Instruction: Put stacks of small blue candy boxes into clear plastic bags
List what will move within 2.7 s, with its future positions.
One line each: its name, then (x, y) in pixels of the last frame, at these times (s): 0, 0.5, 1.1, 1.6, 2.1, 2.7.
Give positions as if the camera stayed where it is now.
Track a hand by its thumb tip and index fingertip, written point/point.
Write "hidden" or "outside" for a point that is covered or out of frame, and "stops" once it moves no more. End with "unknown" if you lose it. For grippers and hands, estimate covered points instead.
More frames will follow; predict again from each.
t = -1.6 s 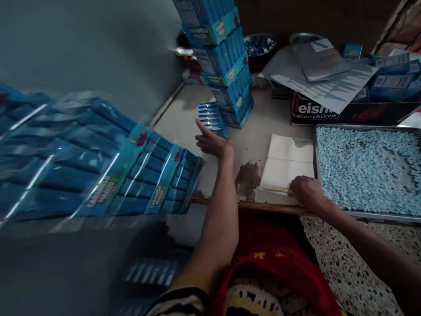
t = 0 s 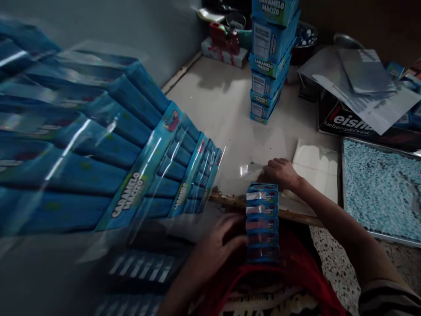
pack of blue candy boxes: (262, 221) (261, 219) (260, 219) (267, 217) (273, 213) (277, 215)
clear plastic bag: (261, 158) (257, 154) (254, 165) (272, 149) (274, 154) (282, 158)
left hand: (244, 220)/(247, 216) (256, 171)/(257, 169) (246, 183)/(248, 186) (249, 185)/(250, 188) (259, 183)/(264, 183) (263, 190)/(269, 187)
right hand: (266, 172)/(268, 173) (264, 170)/(265, 171) (280, 186)/(279, 190) (289, 189)/(286, 195) (297, 192)/(295, 198) (300, 201)/(300, 202)

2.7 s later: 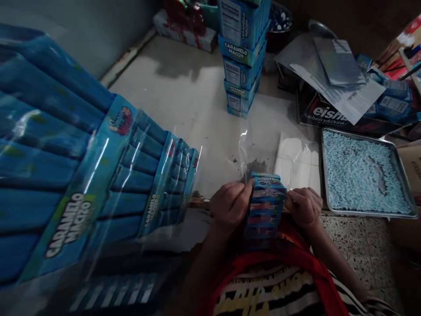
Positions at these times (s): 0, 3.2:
pack of blue candy boxes: (264, 211) (260, 203)
clear plastic bag: (264, 154) (262, 209)
left hand: (248, 188)/(254, 184) (260, 243)/(241, 217)
right hand: (286, 194)/(286, 196) (254, 159)/(261, 164)

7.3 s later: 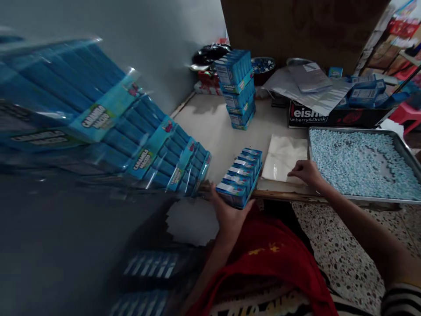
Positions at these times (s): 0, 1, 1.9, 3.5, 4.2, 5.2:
clear plastic bag: (286, 161) (238, 157) (244, 153) (238, 148) (234, 150) (239, 155)
right hand: (288, 173)/(294, 174) (243, 158)/(243, 161) (259, 170)/(259, 174) (257, 167)/(255, 168) (255, 163)/(257, 167) (261, 181)/(260, 183)

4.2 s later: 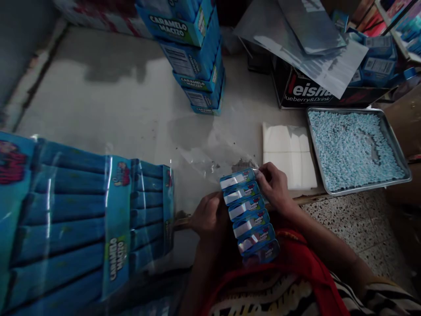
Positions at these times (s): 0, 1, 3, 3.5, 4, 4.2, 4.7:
pack of blue candy boxes: (249, 216) (252, 220) (248, 222) (262, 221) (259, 209) (245, 195) (247, 200)
clear plastic bag: (217, 154) (225, 159) (246, 209) (257, 211) (257, 205) (246, 195) (248, 202)
right hand: (256, 171)/(257, 175) (266, 192)/(264, 192) (276, 226)/(277, 227) (292, 236)/(288, 241) (279, 241)/(271, 211) (271, 231)/(262, 203) (278, 225)/(271, 225)

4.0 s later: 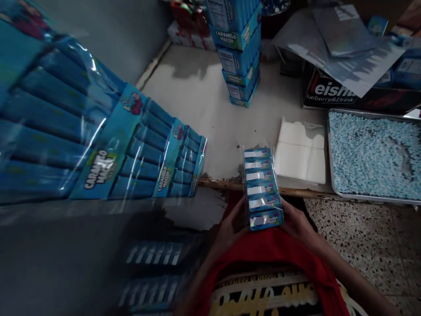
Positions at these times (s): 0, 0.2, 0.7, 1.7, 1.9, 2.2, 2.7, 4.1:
pack of blue candy boxes: (262, 188) (253, 173) (254, 174) (246, 174) (248, 173) (249, 172) (254, 166) (255, 168)
clear plastic bag: (262, 184) (254, 173) (254, 176) (246, 177) (248, 173) (250, 173) (254, 171) (256, 171)
left hand: (252, 222)/(248, 195) (252, 211)/(244, 193) (241, 208)/(235, 197) (220, 208)/(222, 206) (232, 213)/(215, 189) (245, 203)/(239, 192) (247, 199)/(243, 196) (259, 199)/(241, 185)
right hand: (274, 221)/(272, 192) (269, 211)/(266, 183) (275, 203)/(269, 201) (261, 209)/(260, 208) (260, 220)/(271, 192) (259, 207)/(258, 187) (269, 201)/(263, 193) (249, 123)/(258, 130)

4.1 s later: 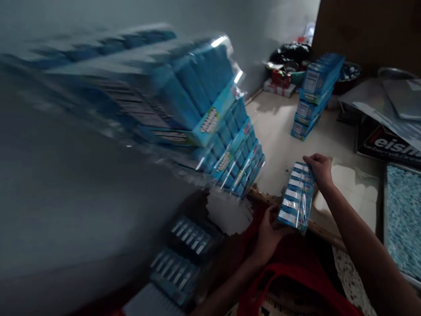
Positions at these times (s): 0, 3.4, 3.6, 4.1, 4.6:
pack of blue candy boxes: (297, 196) (262, 172) stops
pack of blue candy boxes: (324, 77) hidden (299, 224) stops
clear plastic bag: (297, 198) (263, 175) stops
clear plastic bag: hidden (295, 177) (296, 170) (301, 168) (300, 178)
right hand: (303, 156)/(307, 163) (300, 182)/(301, 183) (300, 183)/(301, 184) (315, 188)/(312, 190) (314, 198)/(314, 203)

